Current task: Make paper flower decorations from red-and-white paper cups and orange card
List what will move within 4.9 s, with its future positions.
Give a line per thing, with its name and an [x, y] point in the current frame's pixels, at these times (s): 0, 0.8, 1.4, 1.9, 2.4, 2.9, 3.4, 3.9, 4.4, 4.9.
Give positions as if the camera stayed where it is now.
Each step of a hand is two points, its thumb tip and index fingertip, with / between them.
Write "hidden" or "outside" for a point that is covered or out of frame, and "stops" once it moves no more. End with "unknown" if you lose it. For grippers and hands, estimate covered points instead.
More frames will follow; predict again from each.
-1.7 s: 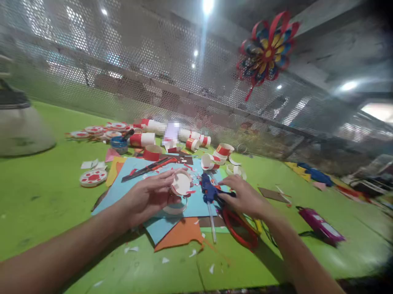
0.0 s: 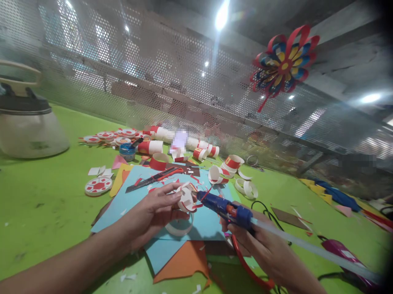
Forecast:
white paper cup base with red tabs: [187, 198] [188, 199] [188, 199] [187, 198] [188, 199] [188, 200] [187, 199] [186, 197] [188, 199] [190, 210]
blue hot glue gun: [228, 211] [229, 210] [230, 210] [232, 209] [228, 210] [228, 210] [235, 199] [222, 208] [230, 217] [230, 217]
left hand: [183, 194]/[191, 188] [183, 197]/[189, 188] [184, 198]/[190, 189] [184, 196]/[189, 186] [185, 198]/[190, 189] [184, 200]/[190, 190] [184, 198]/[189, 187] [183, 197]/[188, 184] [187, 203]/[190, 187] [185, 217]/[195, 192]
right hand: [231, 224]/[225, 232] [231, 225]/[228, 234] [231, 222]/[228, 236] [235, 221]/[231, 233] [229, 221]/[225, 231] [230, 221]/[228, 237] [232, 206]/[231, 209] [237, 216]/[227, 204] [193, 218]/[189, 211] [225, 218]/[214, 215]

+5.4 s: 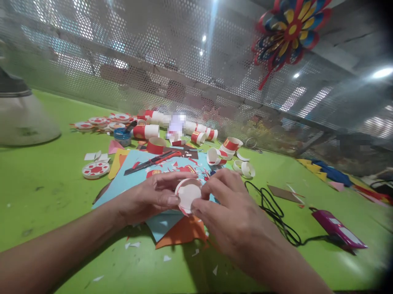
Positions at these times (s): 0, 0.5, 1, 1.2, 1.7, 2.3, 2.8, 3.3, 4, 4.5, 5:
left hand: [178, 201]/[193, 176] [184, 201]/[198, 179] [185, 194]/[195, 177] [188, 196]/[196, 179] [189, 199]/[197, 182] [190, 201]/[194, 186] stops
right hand: [205, 209]/[200, 217] [193, 202]/[194, 209] [209, 187]/[205, 192] [212, 181]/[213, 181] [205, 179]/[205, 186] [205, 182]/[206, 191] [206, 187]/[209, 196] stops

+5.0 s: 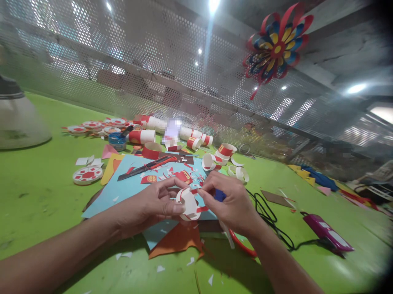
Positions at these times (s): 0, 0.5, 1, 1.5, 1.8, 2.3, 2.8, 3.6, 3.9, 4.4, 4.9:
white paper cup base with red tabs: [189, 204] [188, 205] [187, 204] [187, 205] [188, 204] [183, 195] [182, 184] [178, 182] [178, 180] [183, 190] [184, 190]
left hand: [185, 209]/[188, 191] [186, 209]/[190, 192] [186, 208]/[189, 191] [185, 209]/[190, 193] [185, 209]/[191, 190] [181, 203]/[188, 181] [182, 194]/[187, 168] [184, 190]/[180, 168] [185, 192]/[184, 171] [190, 206]/[188, 177] [187, 203]/[192, 179]
right hand: [202, 190]/[204, 200] [202, 191]/[205, 201] [203, 191]/[204, 201] [202, 190]/[204, 200] [201, 191]/[203, 198] [209, 179]/[212, 196] [203, 181]/[199, 182] [209, 176]/[208, 182] [197, 185]/[193, 185] [196, 185]/[192, 198] [192, 190]/[190, 199]

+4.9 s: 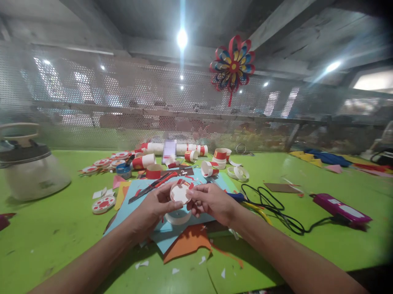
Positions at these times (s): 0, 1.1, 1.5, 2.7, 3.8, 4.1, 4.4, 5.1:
white paper cup base with red tabs: [181, 194] [181, 215] [184, 205] [179, 213] [178, 211] [175, 211] [178, 232] [181, 214]
left hand: [184, 204]/[187, 184] [183, 197]/[190, 217] [184, 195]/[191, 194] [188, 201]/[185, 203] [186, 198]/[184, 191] [185, 200]/[183, 186] [189, 225]/[194, 202] [184, 206]/[185, 205]
right hand: [186, 192]/[188, 201] [186, 202]/[184, 205] [190, 194]/[190, 199] [185, 199]/[185, 206] [183, 197]/[185, 198] [184, 192]/[183, 191] [180, 216]/[173, 217] [186, 199]/[184, 204]

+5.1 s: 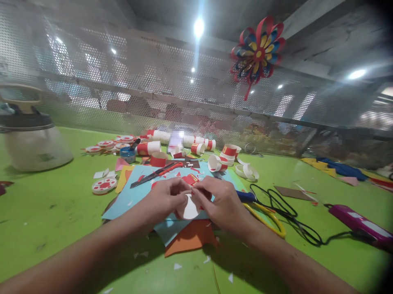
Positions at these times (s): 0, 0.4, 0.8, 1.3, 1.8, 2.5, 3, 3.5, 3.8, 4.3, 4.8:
white paper cup base with red tabs: [189, 207] [191, 207] [186, 207] [190, 208] [189, 207] [184, 206] [183, 218] [190, 204] [186, 205] [189, 209] [191, 207]
left hand: [193, 198]/[193, 197] [193, 196]/[192, 197] [193, 193]/[190, 197] [198, 193]/[195, 196] [199, 192]/[194, 193] [194, 195]/[191, 189] [198, 208]/[198, 185] [194, 196]/[194, 182] [193, 192]/[188, 193] [197, 194]/[193, 196] [199, 191]/[194, 186]
right hand: [195, 191]/[192, 196] [192, 191]/[192, 199] [192, 191]/[192, 200] [197, 190]/[199, 192] [197, 189]/[199, 190] [192, 190]/[194, 194] [189, 202]/[187, 206] [199, 193]/[199, 202] [195, 194]/[195, 200] [193, 187]/[196, 196] [194, 189]/[196, 189]

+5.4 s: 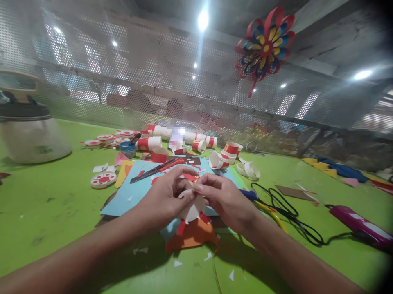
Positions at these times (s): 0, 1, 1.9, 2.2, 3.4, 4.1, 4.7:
white paper cup base with red tabs: [192, 206] [191, 206] [191, 206] [191, 207] [184, 195] [186, 184] [188, 183]
left hand: [202, 192]/[198, 177] [199, 194]/[198, 176] [200, 194]/[198, 176] [200, 194]/[198, 176] [193, 181]/[190, 172] [184, 197]/[193, 165] [192, 179]/[187, 183]

